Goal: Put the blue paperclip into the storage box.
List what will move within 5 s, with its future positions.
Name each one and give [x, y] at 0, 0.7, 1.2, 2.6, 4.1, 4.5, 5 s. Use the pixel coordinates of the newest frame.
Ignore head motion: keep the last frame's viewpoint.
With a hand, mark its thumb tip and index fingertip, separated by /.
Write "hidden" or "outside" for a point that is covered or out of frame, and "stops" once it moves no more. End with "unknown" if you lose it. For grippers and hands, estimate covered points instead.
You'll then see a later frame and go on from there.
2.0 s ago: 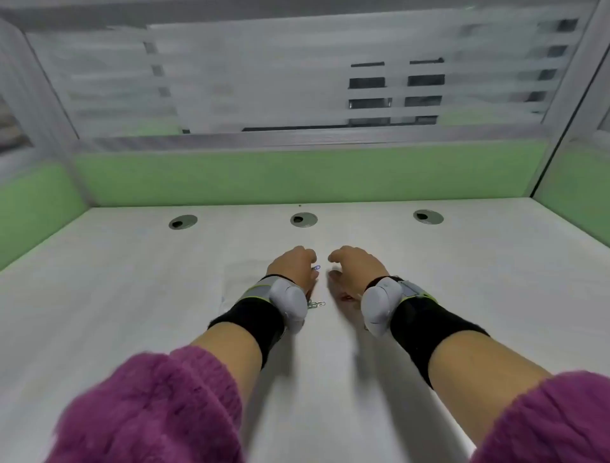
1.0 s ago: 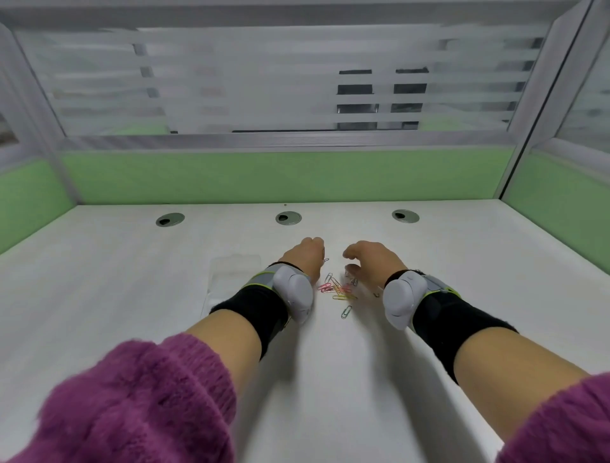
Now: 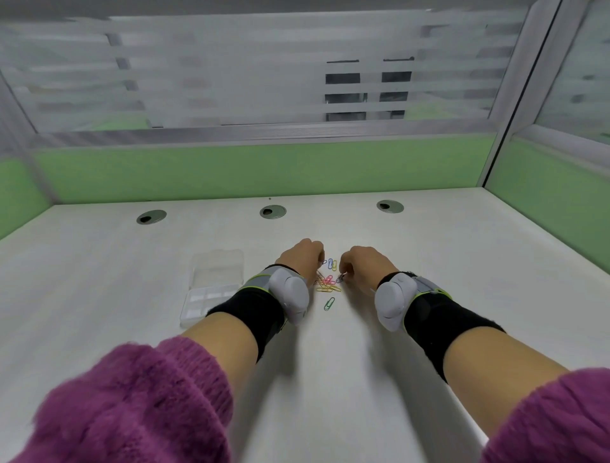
blue paperclip: [324, 262] [329, 267] hidden hidden [203, 296] hidden hidden
blue paperclip: [340, 278] [342, 282] [342, 282] hidden [199, 288] [196, 294] hidden
left hand: [305, 262]/[319, 260] [311, 265]/[321, 264] [311, 267]/[321, 267] [290, 269]/[302, 269] [173, 285]/[178, 283] [171, 286]/[176, 284] [251, 269]/[254, 263]
right hand: [352, 270]/[343, 269] [358, 272]/[350, 272] [349, 280]/[350, 277] [343, 274]/[335, 273] [211, 279]/[209, 283] [202, 286]/[207, 285] [283, 267]/[281, 269]

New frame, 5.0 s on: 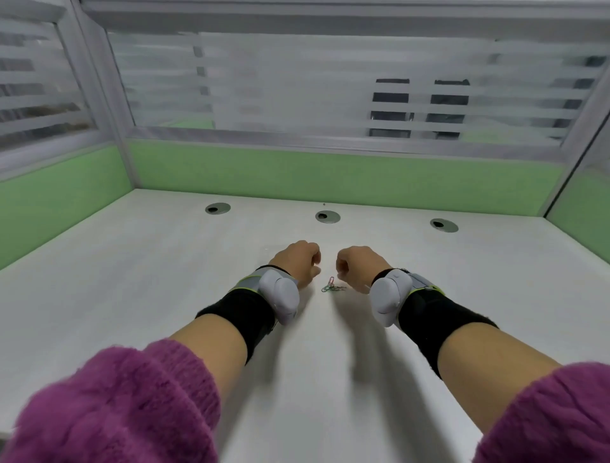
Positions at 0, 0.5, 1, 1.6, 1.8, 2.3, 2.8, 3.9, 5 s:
blue paperclip: [386, 271] [386, 271] [375, 270] [369, 269] [362, 273] [356, 281] [357, 280] [309, 274] [265, 284]
left hand: [314, 266]/[316, 260] [363, 265]/[362, 260] [359, 266]/[358, 261] [336, 268]/[338, 264] [330, 272]/[332, 268] [331, 274]/[325, 273] [330, 276]/[329, 273] [274, 258]/[277, 260] [257, 264]/[259, 264]
right hand: [344, 268]/[340, 270] [388, 269]/[390, 263] [385, 267]/[387, 266] [385, 265]/[378, 265] [379, 269]/[372, 270] [369, 277]/[367, 281] [369, 277]/[365, 275] [324, 268]/[317, 272] [284, 271]/[283, 272]

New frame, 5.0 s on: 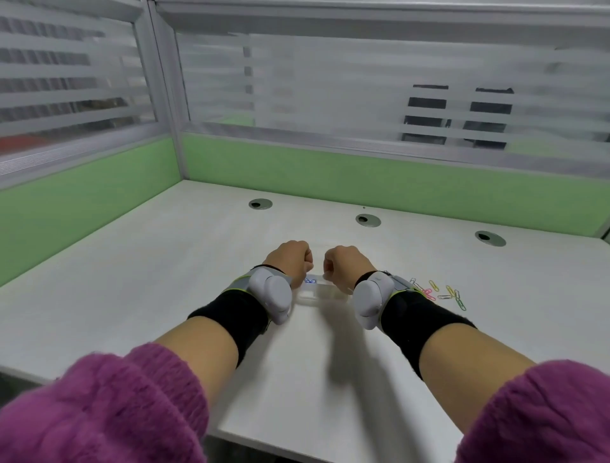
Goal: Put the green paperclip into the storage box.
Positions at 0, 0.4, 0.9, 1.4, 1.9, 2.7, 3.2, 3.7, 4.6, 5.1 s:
red paperclip: [405, 292] [405, 292] [405, 292] [405, 292] [406, 291] [407, 290] [405, 290] [397, 292] [386, 288] [337, 282]
green paperclip: [377, 292] [377, 292] [377, 292] [377, 292] [377, 292] [377, 292] [377, 292] [380, 296] [367, 286] [318, 275]
left hand: [306, 261]/[306, 261] [328, 269]/[330, 268] [324, 271]/[330, 271] [373, 272]/[377, 272] [394, 280]/[396, 280] [381, 281]/[386, 282] [371, 282]/[376, 282] [370, 290]/[370, 287] [351, 280]/[354, 281] [303, 271]/[307, 272]
right hand: [331, 270]/[329, 271] [347, 273]/[344, 274] [352, 277]/[348, 279] [418, 281]/[408, 284] [420, 288]/[413, 287] [430, 288]/[419, 289] [425, 288]/[415, 289] [416, 289]/[406, 290] [404, 284]/[395, 286] [354, 276]/[345, 283]

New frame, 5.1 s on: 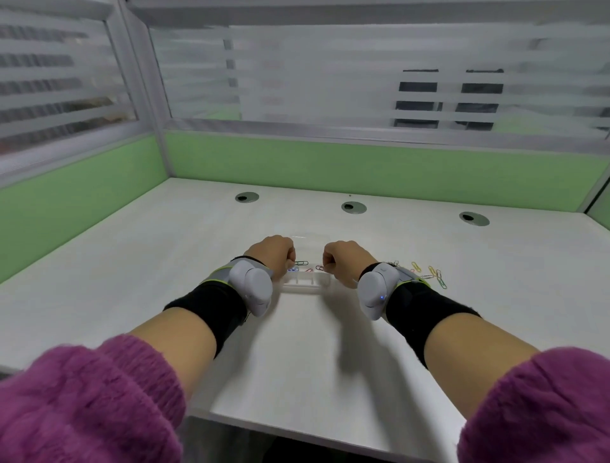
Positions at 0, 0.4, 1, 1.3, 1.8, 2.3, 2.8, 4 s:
red paperclip: [319, 268] [307, 267] stops
green paperclip: [301, 263] [291, 263] [313, 264] [321, 267] stops
green paperclip: [441, 283] [441, 283] [441, 283] [441, 283] [441, 283] [441, 283] [441, 283] [458, 299]
left hand: [286, 259]/[290, 260] [277, 260]/[280, 260] [299, 260]/[301, 260] [306, 259]/[311, 261] [317, 260]/[319, 259] [332, 260]/[334, 255] [377, 279]/[377, 271] [392, 286]/[396, 282]
right hand: [335, 261]/[327, 269] [317, 261]/[314, 264] [336, 260]/[334, 263] [344, 263]/[342, 267] [352, 263]/[349, 266] [370, 262]/[365, 266] [417, 274]/[408, 278] [439, 285]/[431, 289]

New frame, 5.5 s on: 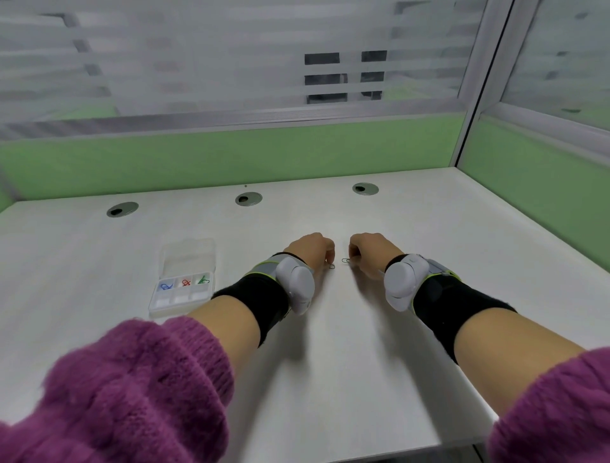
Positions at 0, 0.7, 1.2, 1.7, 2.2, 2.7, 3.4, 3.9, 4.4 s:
green paperclip: [346, 261] [292, 266] [249, 270] [233, 273] [204, 278] stops
red paperclip: [332, 266] [273, 268] [226, 270] [210, 280] [189, 282] [189, 282] hidden hidden hidden
left hand: [319, 256]/[327, 259] [280, 257]/[286, 257] [212, 268]/[217, 268] [194, 272]/[205, 271] [174, 272]/[182, 268] [163, 275]/[175, 273] [172, 274]/[182, 271] [170, 273]/[181, 270] [198, 265]/[206, 262]
right hand: [360, 255]/[354, 256] [324, 254]/[316, 260] [261, 261]/[257, 267] [245, 264]/[241, 270] [215, 268]/[216, 270] [206, 270]/[208, 269] [213, 267]/[215, 270] [213, 269]/[208, 275] [246, 262]/[242, 267]

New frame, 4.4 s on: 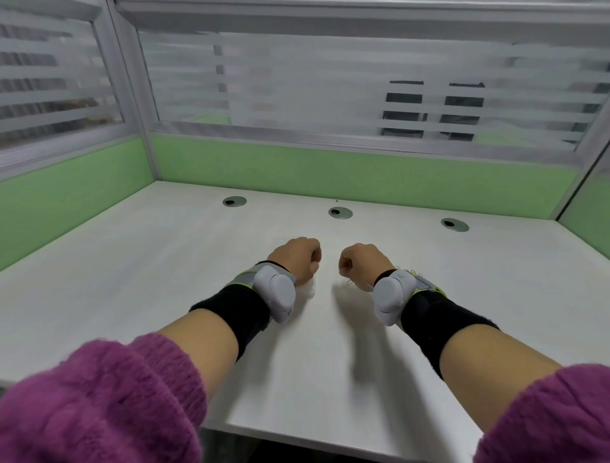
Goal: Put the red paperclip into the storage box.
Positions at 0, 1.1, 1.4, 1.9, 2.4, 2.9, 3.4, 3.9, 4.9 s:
dark red paperclip: hidden [357, 280] [359, 284] [358, 286] [341, 275] [292, 272] [280, 280] [277, 284] hidden
dark red paperclip: hidden [379, 284] [379, 284] [371, 284] [352, 279] [311, 277] [306, 279] [285, 278] hidden
left hand: [312, 260]/[316, 259] [353, 275]/[349, 270] [347, 279]/[347, 276] [346, 279]/[346, 278] [329, 270]/[333, 270] [281, 271]/[284, 271] [270, 275]/[274, 276] [260, 272]/[267, 271] [328, 269]/[333, 266]
right hand: [349, 267]/[342, 271] [395, 283]/[388, 283] [387, 282]/[386, 284] [384, 282]/[380, 286] [372, 279]/[363, 275] [328, 274]/[320, 274] [323, 274]/[316, 273] [299, 271]/[295, 270] [364, 274]/[359, 270]

